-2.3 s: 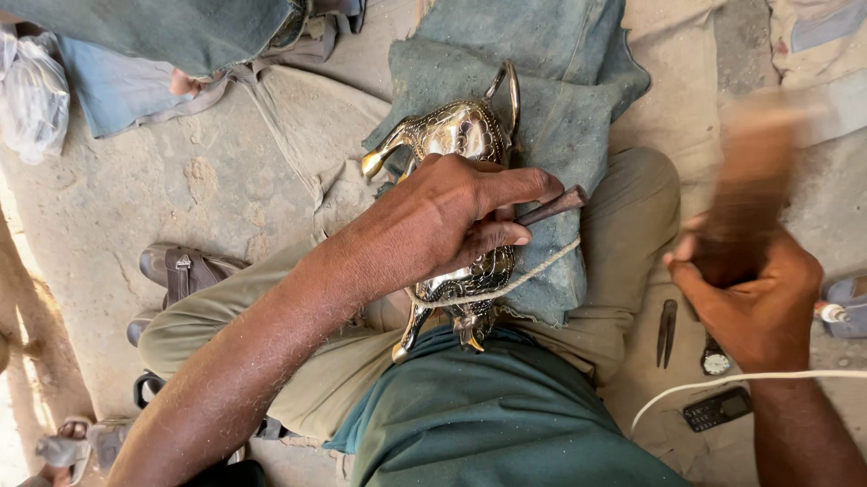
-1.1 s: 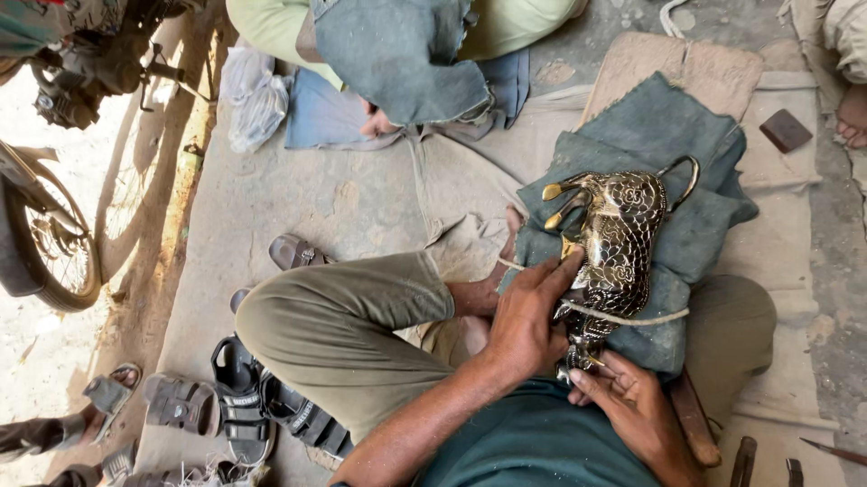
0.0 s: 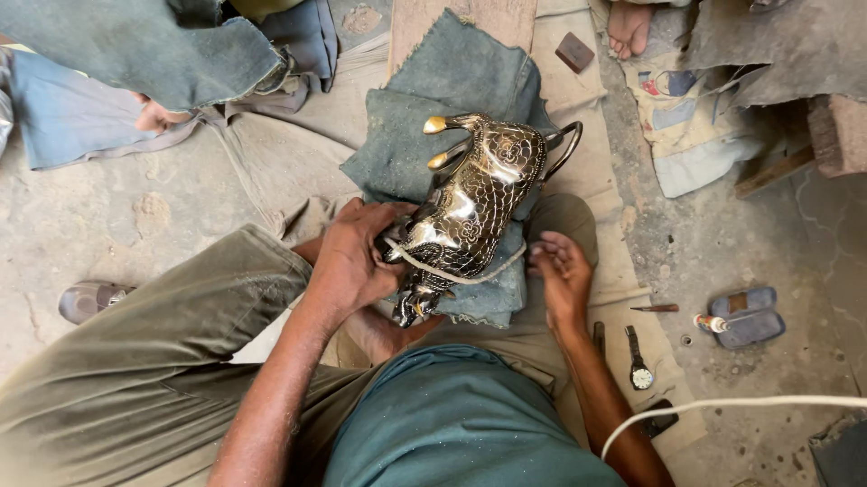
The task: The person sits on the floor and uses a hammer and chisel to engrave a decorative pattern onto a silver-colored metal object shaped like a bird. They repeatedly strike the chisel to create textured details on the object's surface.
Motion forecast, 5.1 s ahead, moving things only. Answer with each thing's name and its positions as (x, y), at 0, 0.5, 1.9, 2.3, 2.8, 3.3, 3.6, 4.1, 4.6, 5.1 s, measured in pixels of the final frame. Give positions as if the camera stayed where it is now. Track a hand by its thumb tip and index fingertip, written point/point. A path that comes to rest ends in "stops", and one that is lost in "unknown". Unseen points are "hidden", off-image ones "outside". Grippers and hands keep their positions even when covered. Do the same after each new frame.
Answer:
engraved metal bull figurine: (474, 206) (457, 221) stops
small steel chisel: hidden (329, 218) (304, 264) (347, 204) (405, 182) (395, 186) (396, 182) (398, 182) (402, 191) (405, 189)
flat wooden mallet stick: hidden hidden (511, 277) (561, 265) (642, 161) (500, 81) (451, 97) (411, 75) (445, 133) (407, 103)
thin pale rope loop: (454, 279) (441, 273) (413, 290) stops
left hand: (396, 262)/(412, 210) (358, 215)/(356, 182) (312, 261)/(317, 250) (356, 225)/(365, 208) (424, 213)/(416, 175) (420, 208)/(385, 171) (422, 206)/(387, 169) (425, 208)/(397, 175) (423, 213)/(396, 177) (428, 217)/(404, 184)
right hand: (529, 231)/(538, 207) (493, 224)/(488, 208) (495, 249)/(467, 251) (519, 263)/(516, 269) (580, 214)/(585, 161) (572, 118)/(560, 83) (553, 108)/(525, 66) (532, 111)/(505, 86) (546, 129)/(509, 99) (531, 122)/(485, 83)

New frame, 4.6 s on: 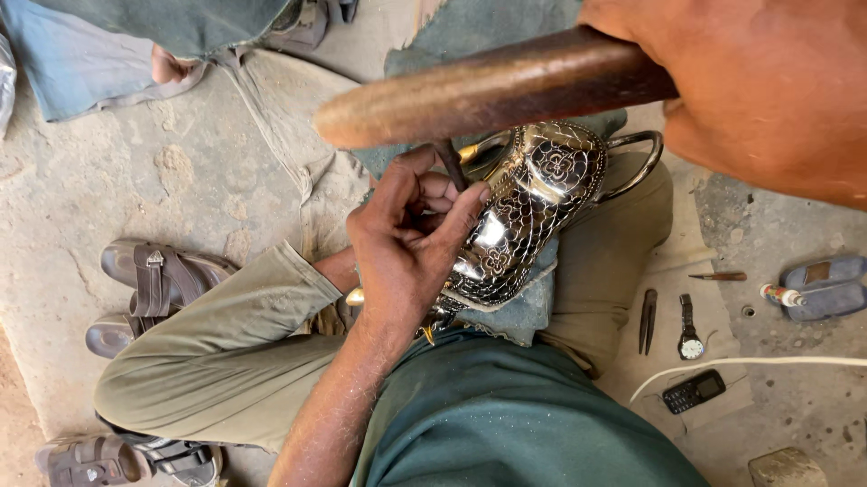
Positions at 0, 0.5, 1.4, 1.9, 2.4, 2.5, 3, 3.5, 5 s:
small steel chisel: (451, 165) (456, 165) (454, 160) (461, 163) (469, 169) (469, 170) (474, 175) (475, 173) (488, 178)
flat wooden mallet stick: (508, 87) (459, 46) (478, 33) (627, 27) (550, 32) (499, 97) (527, 47) (675, 35) (531, 112)
left hand: (477, 194)/(443, 147) (484, 201)/(455, 157) (482, 197)/(450, 149) (482, 200)/(456, 154) (486, 205)/(460, 155) (487, 205)/(461, 157) (490, 212)/(463, 161) (490, 212)/(466, 153) (492, 216)/(476, 159)
right hand: (659, 88)/(610, 44) (639, 78)/(577, 20) (670, 82)/(617, 33) (622, 69)/(607, 36) (656, 116)/(590, 48) (655, 114)/(588, 50) (664, 128)/(617, 58) (590, 75)/(575, 48) (645, 136)/(603, 79)

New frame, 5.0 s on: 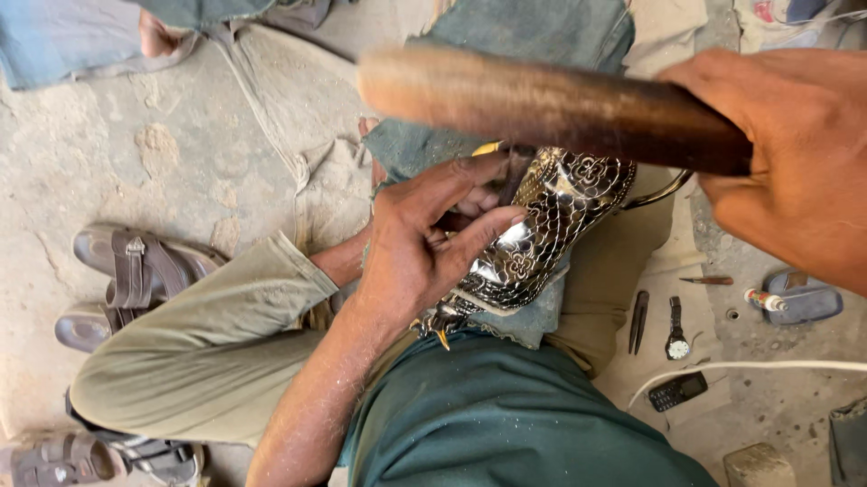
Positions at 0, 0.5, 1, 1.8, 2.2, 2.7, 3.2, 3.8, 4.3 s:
small steel chisel: (513, 179) (500, 170) (429, 163) (553, 136) (570, 139) (571, 144) (562, 141) (551, 136) (554, 138)
flat wooden mallet stick: (562, 111) (820, 73) (815, 36) (801, 221) (825, 83) (697, 104) (693, 83) (814, 55) (838, 43)
left hand: (515, 218)/(502, 158) (515, 208)/(495, 154) (474, 199)/(449, 159) (553, 188)/(559, 121) (555, 191)/(569, 116) (557, 191)/(569, 123) (552, 189)/(559, 128) (549, 186)/(545, 130) (552, 191)/(554, 123)
right hand: (681, 143)/(645, 82) (730, 86)/(770, 73) (749, 103)/(768, 83) (722, 237)/(767, 180) (745, 167)/(757, 144) (751, 193)/(738, 150) (752, 169)/(747, 132) (744, 136)/(757, 104) (738, 113)/(758, 45)

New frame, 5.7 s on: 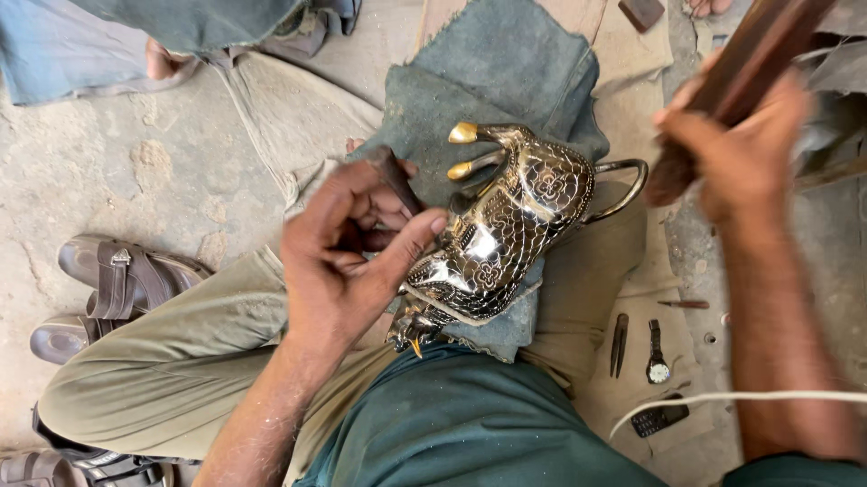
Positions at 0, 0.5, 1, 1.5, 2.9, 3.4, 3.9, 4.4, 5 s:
small steel chisel: (400, 185) (481, 149) (485, 136) (493, 137) (495, 140) (498, 144) (503, 150) (505, 157) (513, 165)
flat wooden mallet stick: (738, 78) (682, 97) (733, 31) (627, 40) (657, 31) (563, 47) (581, 71) (744, 53) (726, 92)
left hand: (434, 220)/(406, 178) (494, 194)/(486, 146) (499, 181)/(483, 124) (503, 185)/(487, 133) (504, 186)/(492, 135) (504, 191)/(497, 131) (507, 195)/(504, 129) (509, 201)/(506, 138) (507, 212)/(514, 137)
right hand: (670, 100)/(724, 53) (624, 159)/(647, 126) (703, 108)/(710, 75) (650, 113)/(617, 39) (637, 102)/(625, 30) (642, 123)/(615, 31) (651, 146)/(607, 78) (657, 142)/(658, 54) (737, 211)/(754, 197)

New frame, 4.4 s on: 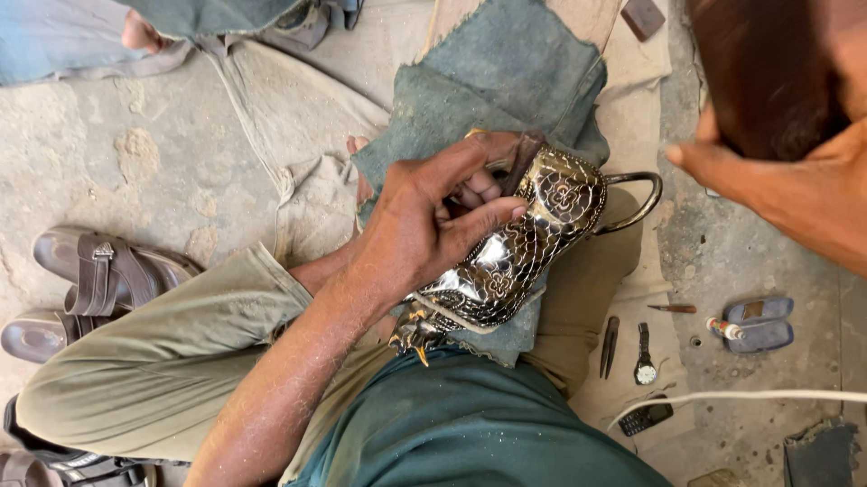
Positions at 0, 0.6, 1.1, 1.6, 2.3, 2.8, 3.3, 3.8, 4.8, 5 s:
small steel chisel: (520, 166) (528, 175) (468, 213) (443, 213) (565, 227) (567, 237) (584, 230) (572, 231) (573, 251) (578, 255)
flat wooden mallet stick: (765, 74) (729, 106) (760, 124) (620, 255) (758, 223) (657, 237) (744, 198) (646, 196) (651, 221) (791, 241)
left hand: (522, 212)/(522, 147) (520, 223)/(531, 147) (498, 239)/(485, 189) (457, 256)/(446, 210) (555, 264)/(569, 207) (561, 269)/(574, 218) (570, 263)/(587, 206) (556, 266)/(568, 214) (560, 274)/(580, 232) (562, 276)/(586, 231)
right hand: (672, 158)/(679, 70) (735, 223)/(751, 211) (712, 235)/(742, 189) (568, 278)/(586, 261) (667, 286)/(690, 273) (703, 275)/(712, 241) (699, 258)/(718, 230) (684, 257)/(701, 231) (679, 261)/(697, 254) (700, 275)/(719, 269)

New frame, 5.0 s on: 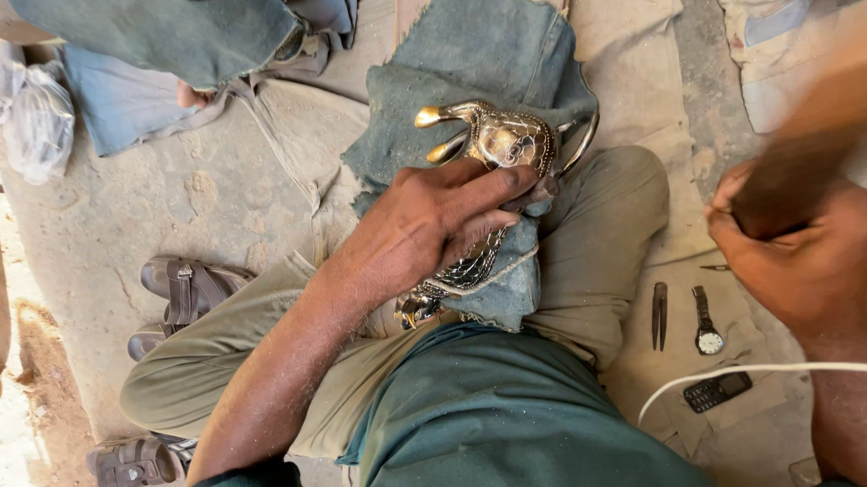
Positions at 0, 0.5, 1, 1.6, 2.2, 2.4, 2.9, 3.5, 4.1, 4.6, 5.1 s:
small steel chisel: (530, 198) (539, 209) (547, 213) (529, 205) (552, 209) (554, 213) (557, 217) (557, 222) (541, 226) (511, 200) (520, 196)
flat wooden mallet stick: (806, 149) (669, 207) (678, 206) (698, 215) (775, 200) (776, 249) (731, 192) (679, 236) (762, 233) (771, 201) (675, 170)
left hand: (518, 221)/(534, 172) (518, 232)/(542, 189) (524, 235)/(555, 192) (524, 235)/(545, 179) (527, 236)/(558, 182) (532, 233)/(568, 186) (528, 240)/(557, 201) (535, 243)/(574, 205) (522, 240)/(551, 206) (506, 230)/(516, 187) (507, 226)/(517, 178)
right hand: (708, 208)/(726, 197) (719, 233)/(739, 217) (709, 240)/(721, 229) (635, 252)/(657, 229) (677, 262)/(696, 246) (688, 247)/(708, 243) (700, 263)/(715, 238) (698, 270)/(722, 247) (662, 251)/(690, 235) (674, 258)/(697, 217) (711, 225)/(714, 210)

